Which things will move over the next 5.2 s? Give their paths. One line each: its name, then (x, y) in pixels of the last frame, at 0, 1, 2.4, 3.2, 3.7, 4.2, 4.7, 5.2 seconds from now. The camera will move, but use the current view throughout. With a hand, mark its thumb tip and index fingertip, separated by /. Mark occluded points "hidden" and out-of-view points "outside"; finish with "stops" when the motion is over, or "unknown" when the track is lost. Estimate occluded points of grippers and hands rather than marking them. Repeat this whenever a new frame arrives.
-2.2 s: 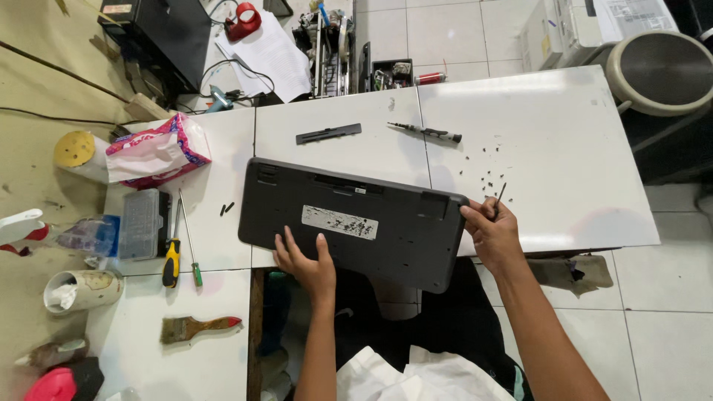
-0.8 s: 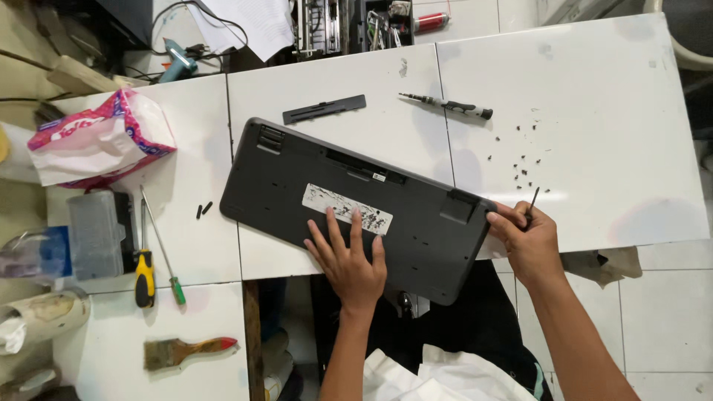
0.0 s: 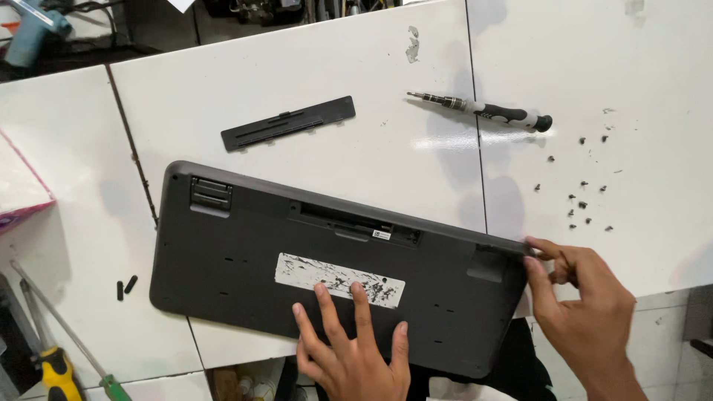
black and silver precision screwdriver: (485, 110) (478, 143) (458, 249) (438, 277) (434, 279) hidden hidden hidden
thin metal pry tool with black grip: (564, 265) (421, 149) stops
left hand: (405, 322)/(354, 282) (386, 249)/(360, 220) stops
right hand: (532, 258)/(539, 263) (504, 163)/(490, 140) (468, 240)/(466, 235) (464, 236)/(502, 277) (457, 239)/(506, 280) (421, 257)/(431, 248) (462, 238)/(479, 246) (449, 242)/(470, 232)

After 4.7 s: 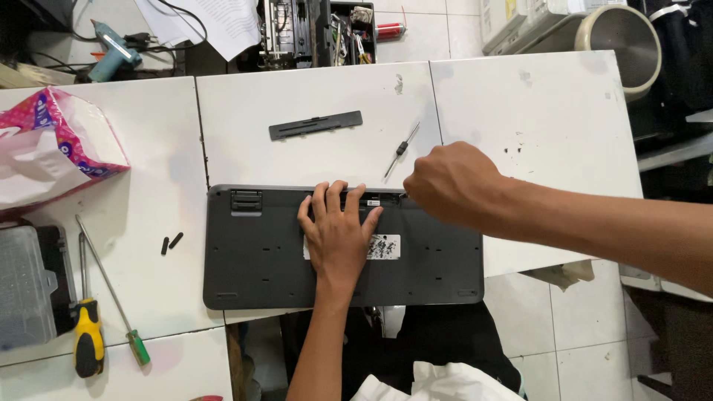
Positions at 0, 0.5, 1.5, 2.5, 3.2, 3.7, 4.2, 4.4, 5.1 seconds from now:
black keyboard: (344, 246) (344, 246) (346, 247) (348, 247) (348, 247) (358, 246) (360, 248) (349, 245) (364, 245)
black and silver precision screwdriver: hidden hidden (434, 191) (466, 192) (573, 176) (563, 170) (577, 188) stops
thin metal pry tool with black grip: (402, 148) (402, 148) (402, 148) (402, 148) (402, 148) (402, 148) (419, 148) (510, 200) (512, 271)
tiny black screw: hidden hidden (397, 198) (421, 195) (486, 168) stops
left hand: (381, 210)/(360, 193) (381, 209)/(360, 192) (383, 206)/(388, 203) (425, 197)/(425, 195) (472, 173)/(473, 157) (422, 223)/(418, 205) (444, 314)/(439, 224) (452, 319)/(473, 237) (473, 310)/(488, 242)
right hand: (433, 187)/(445, 193) (426, 191)/(438, 185) (447, 191)/(451, 194) (487, 197)/(480, 191) (586, 183)/(583, 172) (556, 167)/(565, 149) (423, 154)/(422, 148) (508, 211)/(504, 206) (510, 273)/(500, 268)

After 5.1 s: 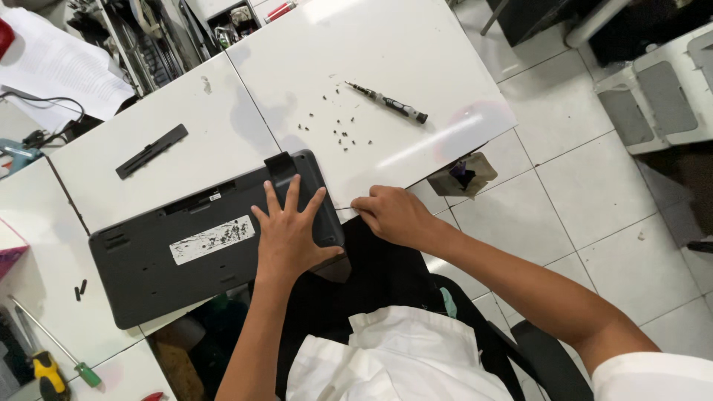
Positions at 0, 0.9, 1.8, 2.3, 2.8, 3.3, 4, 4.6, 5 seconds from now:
black keyboard: (217, 238) (215, 239) (205, 230) (204, 232) (198, 228) (193, 228) (189, 227) (191, 227) (185, 227)
thin metal pry tool with black grip: (359, 207) (343, 186) (344, 189) (340, 191) (324, 190) (324, 193) (322, 189) (340, 183) (327, 169)
left hand: (336, 257)/(322, 191) (335, 210)/(304, 162) (323, 251)/(311, 195) (319, 229)/(313, 181) (316, 226)/(310, 183) (311, 211)/(299, 175) (306, 197)/(298, 172) (309, 199)/(296, 179) (308, 196)/(293, 176)
right hand: (360, 210)/(357, 208) (344, 189)/(345, 185) (348, 193)/(345, 190) (347, 195)/(342, 192) (338, 194)/(338, 192) (332, 193)/(329, 190) (324, 190)/(330, 192) (342, 184)/(350, 191) (302, 184)/(319, 175)

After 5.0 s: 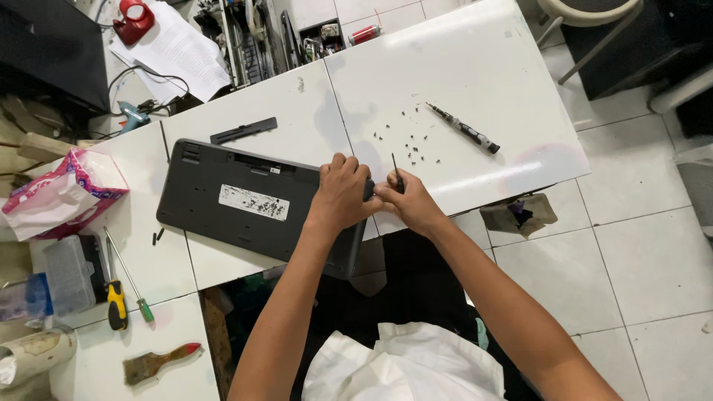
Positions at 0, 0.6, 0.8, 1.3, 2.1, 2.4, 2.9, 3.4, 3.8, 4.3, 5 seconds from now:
black keyboard: (261, 205) (256, 202) (255, 201) (251, 203) (245, 211) (231, 217) (230, 218) (255, 225) (265, 235) (268, 237) (278, 220)
thin metal pry tool with black grip: (399, 180) (393, 182) (393, 184) (393, 188) (387, 227) (382, 236) (382, 236) (387, 227) (380, 237) (383, 256) (406, 156)
left hand: (373, 201)/(364, 181) (367, 204)/(361, 186) (366, 207)/(359, 190) (362, 214)/(360, 199) (340, 254)/(343, 256) (327, 262)/(331, 267) (336, 267)/(336, 276) (283, 247)/(269, 238) (247, 270)/(240, 276) (239, 262)/(238, 269) (241, 212)/(239, 219)
right hand: (373, 188)/(390, 184) (364, 192)/(387, 186) (366, 195)/(389, 189) (362, 199)/(389, 195) (361, 221)/(378, 241) (353, 239)/(377, 251) (348, 241)/(377, 251) (359, 235)/(384, 238) (354, 248)/(382, 245) (356, 276)/(382, 268) (377, 152)/(399, 161)

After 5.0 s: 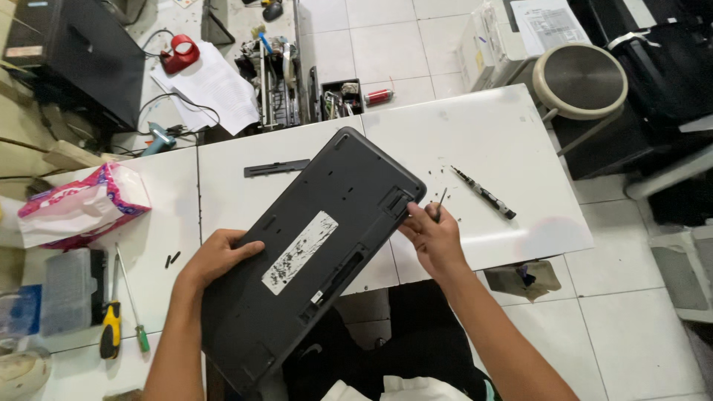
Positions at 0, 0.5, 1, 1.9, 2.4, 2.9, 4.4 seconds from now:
black keyboard: (306, 256) (289, 242) stops
thin metal pry tool with black grip: (438, 211) (413, 275) (401, 278) (419, 269) (430, 281) (410, 282) (392, 272)
left hand: (268, 244)/(262, 251) (257, 224)/(245, 220) (269, 220)/(255, 203) (373, 271)/(379, 274) (381, 276)/(376, 274) (381, 269)/(376, 264) (384, 251)/(381, 244)
right hand: (412, 204)/(430, 214) (385, 272)/(407, 281) (379, 279)/(395, 288) (401, 265)/(411, 282) (411, 272)/(417, 292) (410, 286)/(403, 278) (396, 279)/(392, 267)

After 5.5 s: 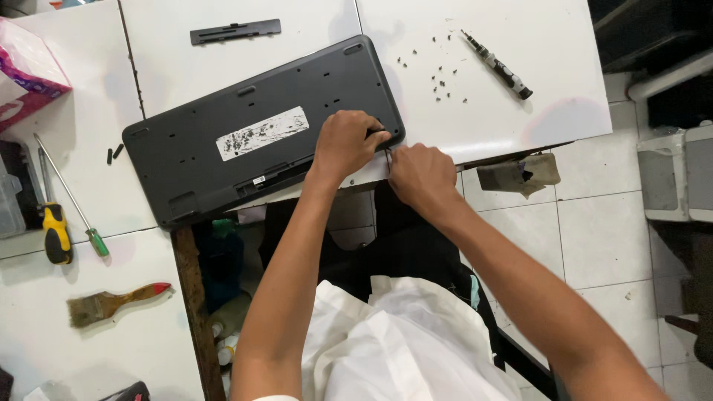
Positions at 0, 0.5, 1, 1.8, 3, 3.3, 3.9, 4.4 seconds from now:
black keyboard: (265, 134) (260, 136) (261, 133) (260, 137) (283, 134) (277, 135) (263, 140) (264, 143)
thin metal pry tool with black grip: (390, 159) (399, 151) (408, 148) (410, 146) (402, 130) (400, 129) (397, 125) (402, 137)
left hand: (388, 133)/(383, 128) (384, 130)/(380, 124) (383, 134)/(379, 129) (383, 139)/(377, 136) (388, 169)/(384, 171) (387, 170)/(382, 169) stops
right hand: (400, 163)/(409, 171) (404, 148)/(418, 167) (410, 143)/(426, 163) (411, 143)/(428, 159) (420, 136)/(420, 139) (413, 134)/(415, 141) (408, 129)/(402, 128) (412, 138)/(409, 139)

